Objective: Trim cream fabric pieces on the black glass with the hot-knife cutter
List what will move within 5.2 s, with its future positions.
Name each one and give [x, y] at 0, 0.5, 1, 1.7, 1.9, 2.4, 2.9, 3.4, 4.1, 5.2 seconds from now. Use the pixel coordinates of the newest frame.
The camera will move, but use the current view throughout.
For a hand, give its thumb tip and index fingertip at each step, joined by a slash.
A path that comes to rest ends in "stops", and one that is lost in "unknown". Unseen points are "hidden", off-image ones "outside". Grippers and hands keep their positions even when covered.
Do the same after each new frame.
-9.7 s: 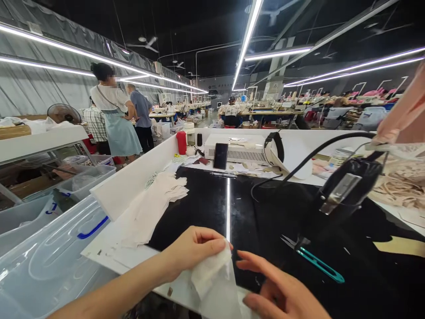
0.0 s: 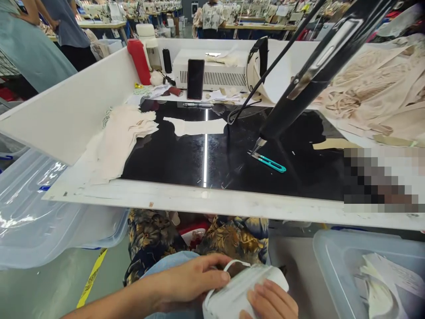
white power bank: [243, 292] [241, 285] [232, 279] [230, 279] [230, 280] [228, 280] [227, 279] stops
left hand: [239, 281]/[242, 277] [241, 276]/[252, 304] [242, 286]/[238, 266] [242, 285]/[239, 266] [242, 283]/[238, 266] [242, 281]/[228, 264] [244, 276]/[227, 263] [243, 273]/[227, 264] [246, 266]/[243, 256] [241, 267]/[242, 261]

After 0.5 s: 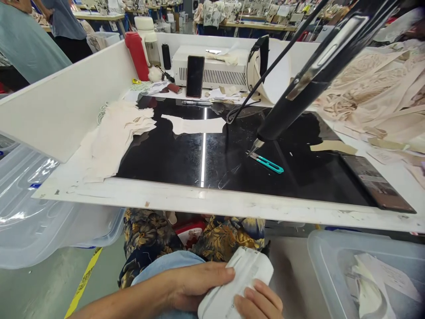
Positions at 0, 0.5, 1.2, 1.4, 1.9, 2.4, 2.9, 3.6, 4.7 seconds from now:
white power bank: [236, 285] [227, 279] [226, 279] [226, 280] [223, 280] [222, 279] [222, 280] stops
left hand: [237, 277]/[247, 304] [237, 287]/[234, 266] [237, 285]/[235, 266] [237, 283]/[233, 265] [238, 281]/[224, 264] [240, 276]/[223, 263] [239, 273]/[223, 264] [242, 266]/[239, 256] [236, 267]/[238, 261]

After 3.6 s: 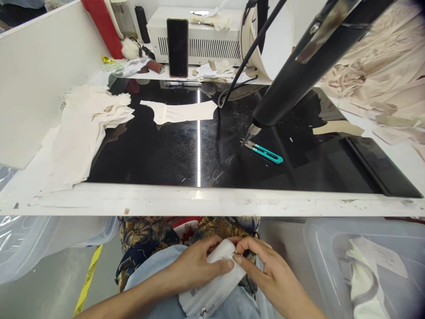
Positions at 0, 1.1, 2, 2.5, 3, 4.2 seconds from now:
white power bank: [213, 281] [214, 280] [212, 280] [211, 275] [210, 275] [224, 278]
left hand: [236, 264]/[234, 251] [231, 265]/[233, 257] [229, 261]/[228, 254] [230, 254]/[224, 253] [229, 254]/[224, 252] [221, 220]/[235, 236]
right hand: [235, 253]/[237, 261] [231, 248]/[222, 251] [234, 244]/[228, 256] [248, 236]/[235, 232] [252, 247]/[238, 239] [238, 294]/[236, 245]

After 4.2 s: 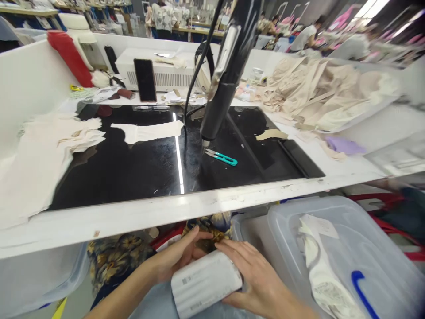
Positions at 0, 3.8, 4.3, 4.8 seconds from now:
cream fabric piece: hidden [56, 173] [31, 172] [57, 189]
left hand: [197, 225]/[214, 239] [52, 157]/[52, 164] [7, 139]/[14, 153] [64, 156]/[67, 167]

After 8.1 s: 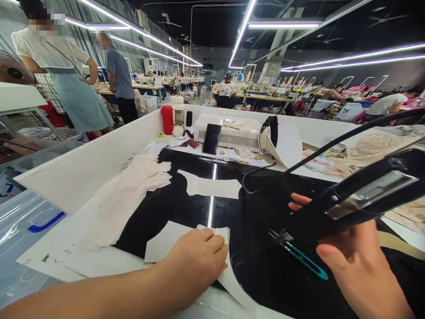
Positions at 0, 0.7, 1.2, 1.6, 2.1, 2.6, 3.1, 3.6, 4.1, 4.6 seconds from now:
black hot-knife cutter: [352, 199] [292, 183] [282, 180] [279, 181] [281, 182] [280, 182] [279, 182] [280, 183] [277, 183] [273, 184]
left hand: [225, 260]/[222, 255] [229, 252]/[231, 244] [228, 253]/[232, 244] [226, 254]/[231, 246] [224, 256]/[230, 246] stops

